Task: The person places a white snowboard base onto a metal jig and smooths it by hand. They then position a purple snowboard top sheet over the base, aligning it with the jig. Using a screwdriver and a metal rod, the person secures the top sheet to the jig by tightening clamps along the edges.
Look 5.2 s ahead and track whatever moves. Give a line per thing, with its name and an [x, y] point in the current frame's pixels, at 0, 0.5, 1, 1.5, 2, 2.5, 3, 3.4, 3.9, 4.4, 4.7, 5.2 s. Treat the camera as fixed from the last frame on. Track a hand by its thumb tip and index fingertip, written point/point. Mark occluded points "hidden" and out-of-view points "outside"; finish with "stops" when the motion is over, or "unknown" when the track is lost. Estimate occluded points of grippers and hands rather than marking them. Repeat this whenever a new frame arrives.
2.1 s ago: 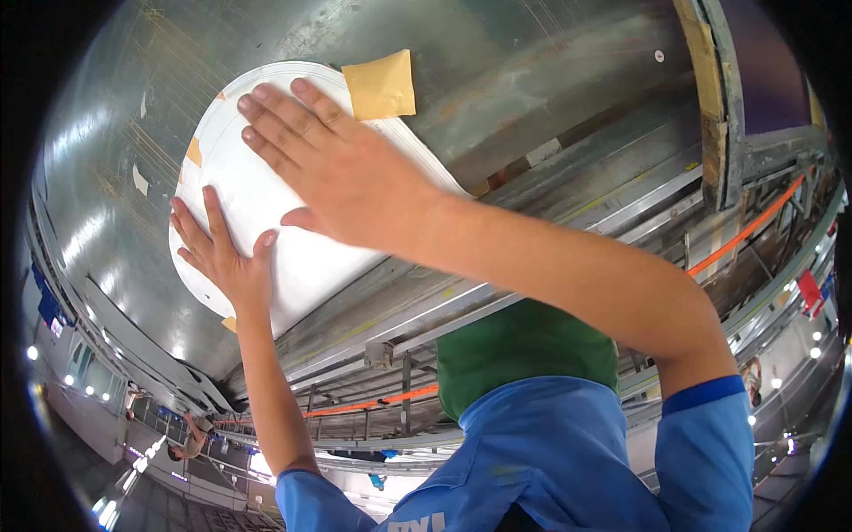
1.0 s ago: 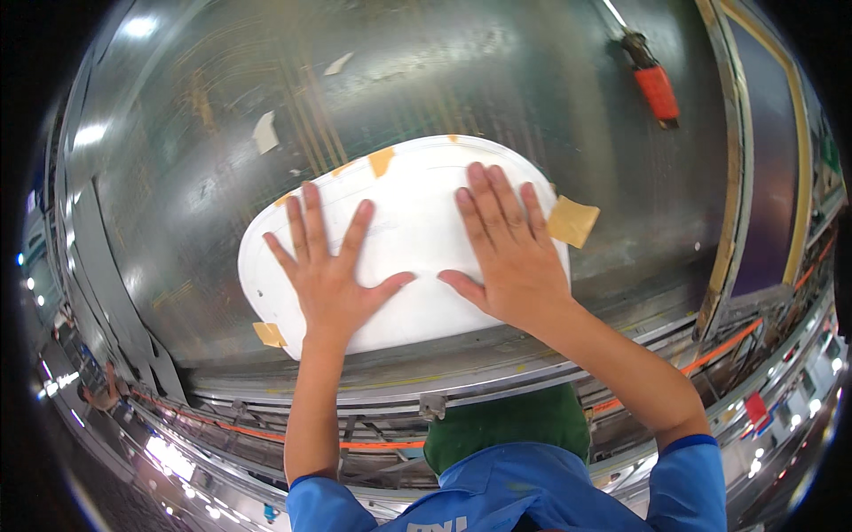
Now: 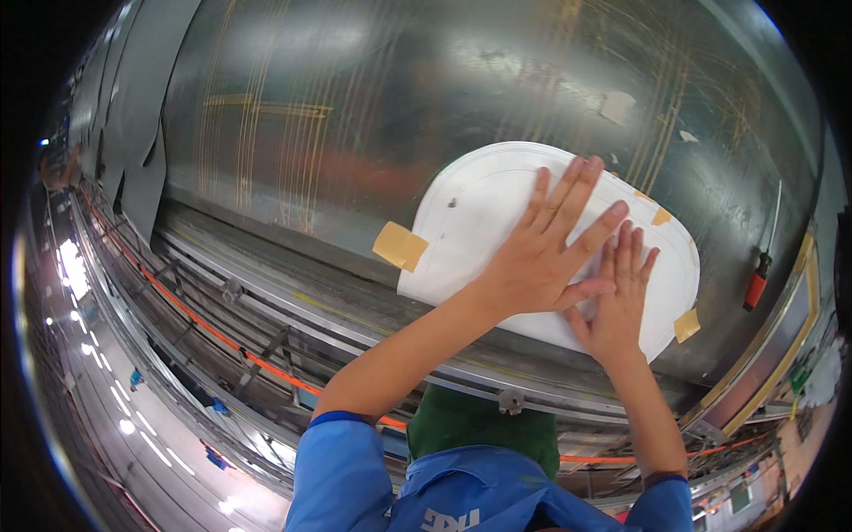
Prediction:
left hand: [613, 287]/[623, 205] [546, 301]/[538, 224] [576, 244]/[595, 192] [549, 240]/[569, 186] [542, 229]/[561, 169] [603, 293]/[628, 236] [607, 298]/[637, 245] [605, 299]/[637, 247] [620, 307]/[651, 253] [621, 284]/[644, 224] [584, 289]/[600, 230] [589, 278]/[601, 224]
right hand: [565, 296]/[604, 237] [551, 295]/[588, 228] [542, 293]/[585, 223] [605, 256]/[651, 215] [609, 253]/[656, 214] [661, 271]/[681, 241] [599, 325]/[645, 283] [623, 321]/[675, 289] [685, 304]/[724, 288] [657, 246]/[697, 224] unknown

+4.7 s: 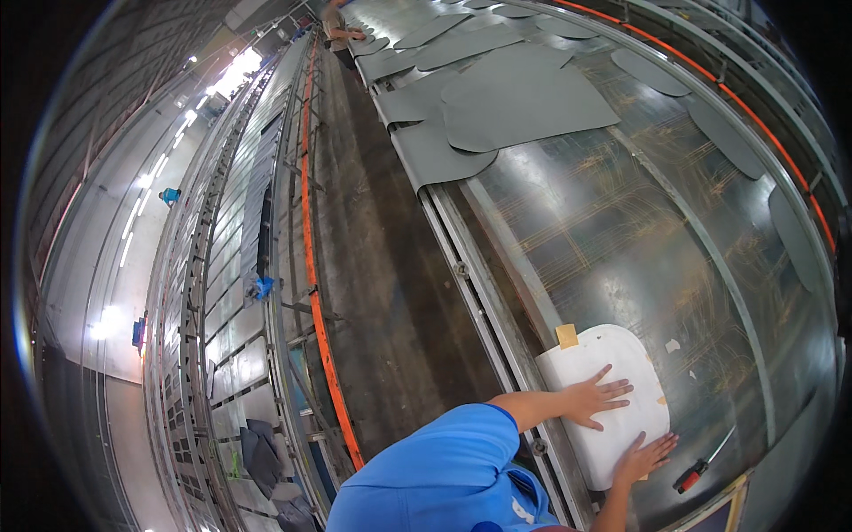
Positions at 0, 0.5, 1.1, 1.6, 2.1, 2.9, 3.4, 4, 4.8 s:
left hand: [597, 431]/[628, 401] [603, 426]/[629, 399] [599, 425]/[624, 393] [546, 420]/[563, 392] [542, 382]/[545, 368] [560, 391]/[566, 345] [591, 390]/[606, 345] [607, 400]/[634, 381] [560, 420]/[607, 397]

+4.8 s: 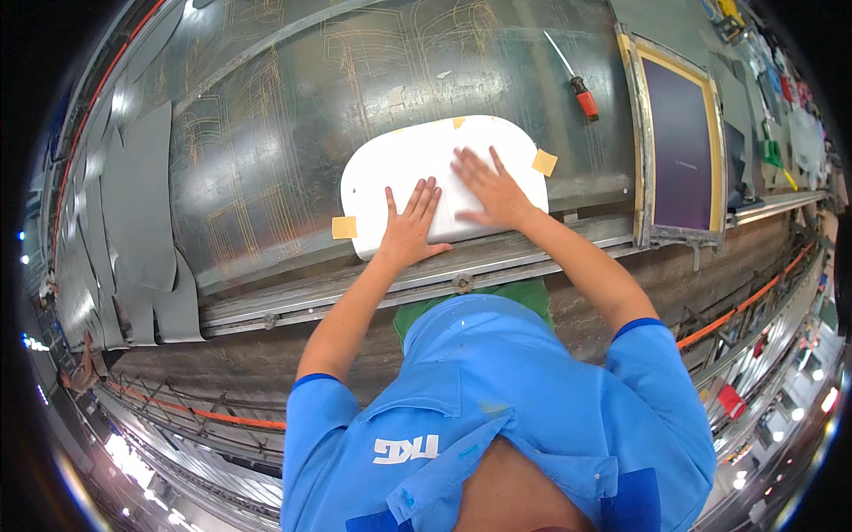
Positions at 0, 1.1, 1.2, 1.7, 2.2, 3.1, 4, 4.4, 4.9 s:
purple screen in metal frame with yellow tape border: [680, 144] [680, 144] [680, 144] [678, 143] [486, 104] [431, 145] [435, 149] stops
left hand: [448, 245]/[436, 187] [450, 205]/[436, 180] [487, 196]/[473, 177] [647, 189]/[615, 170] [409, 198]/[372, 179] [370, 233]/[336, 215] [361, 236]/[335, 216] [361, 237]/[334, 217] [470, 222]/[451, 182]
right hand: [462, 212]/[456, 160] [525, 199]/[525, 158] [618, 171]/[634, 146] [709, 193]/[711, 190] [576, 160]/[595, 134] [525, 192]/[547, 163] [529, 199]/[550, 169] stops

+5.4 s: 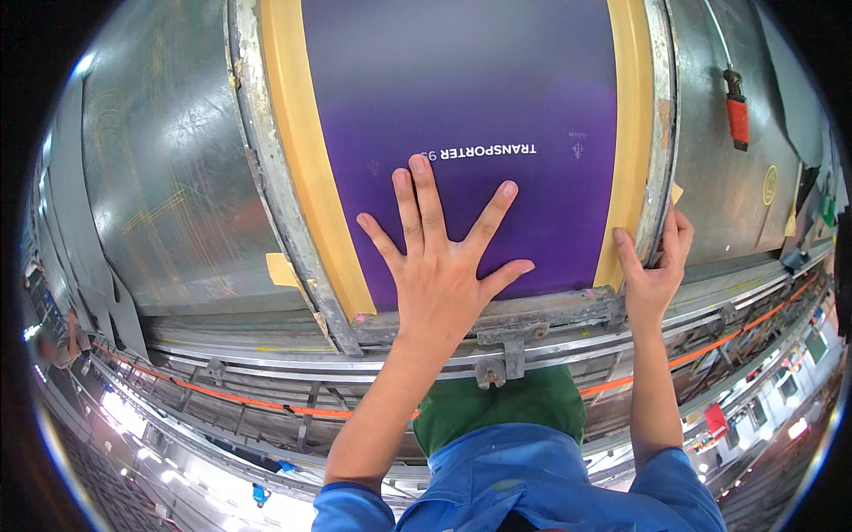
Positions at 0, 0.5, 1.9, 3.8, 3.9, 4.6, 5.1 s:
purple screen in metal frame with yellow tape border: [469, 126] [473, 157] [471, 127] stops
right hand: [618, 233]/[664, 194] [608, 293]/[636, 258] [521, 183]/[550, 108] [640, 122]/[671, 94] stops

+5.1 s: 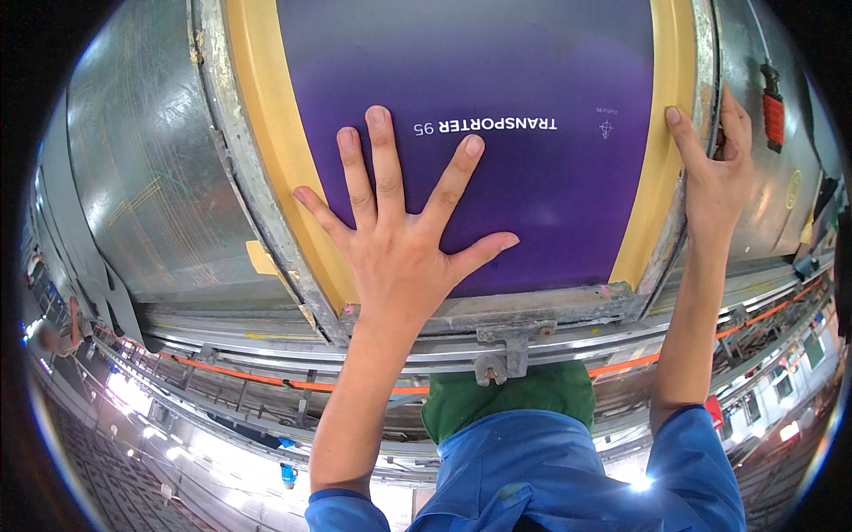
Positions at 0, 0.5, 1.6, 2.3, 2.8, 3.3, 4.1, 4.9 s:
right hand: [672, 109]/[705, 81] [673, 109]/[704, 82] [673, 109]/[708, 82] [671, 106]/[708, 82] [671, 107]/[708, 79] [671, 105]/[706, 76] [667, 105]/[705, 76] [511, 243]/[500, 165]

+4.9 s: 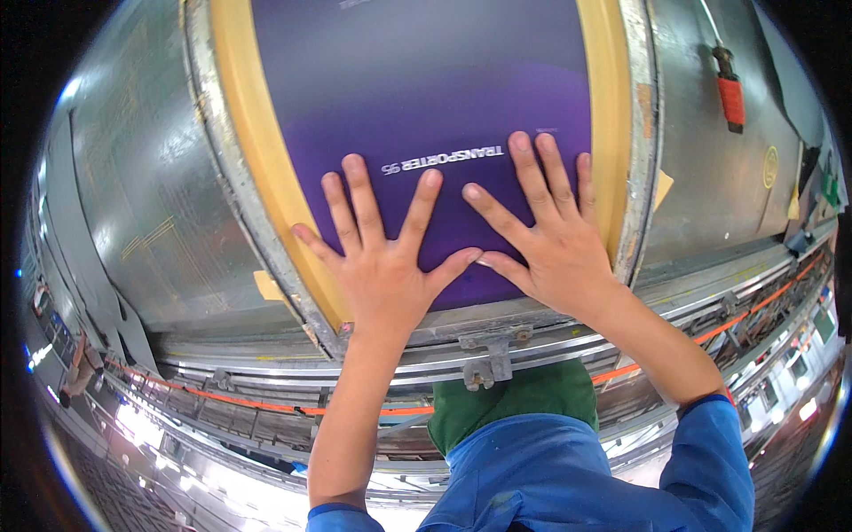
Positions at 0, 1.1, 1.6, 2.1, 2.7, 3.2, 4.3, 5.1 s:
purple screen in metal frame with yellow tape border: [433, 126] [461, 112] [448, 101] [431, 161] [337, 255] [333, 251] [351, 249] [352, 240]
screwdriver with red and black handle: [723, 61] [723, 61] [723, 61] [580, 351] [404, 393] [396, 387] [387, 389] [388, 390]
left hand: [474, 251]/[431, 173] [477, 209]/[430, 138] [462, 211]/[413, 140] [280, 306]/[288, 295] [327, 305]/[287, 255] [324, 316]/[282, 259] [334, 321]/[304, 273] [331, 311]/[303, 266]
right hand: [486, 258]/[465, 190] [507, 207]/[491, 143] [713, 65]/[740, 53] [574, 371]/[573, 313] [405, 408]/[412, 385] [398, 401]/[407, 377] [397, 407]/[391, 372] [393, 404]/[397, 383]

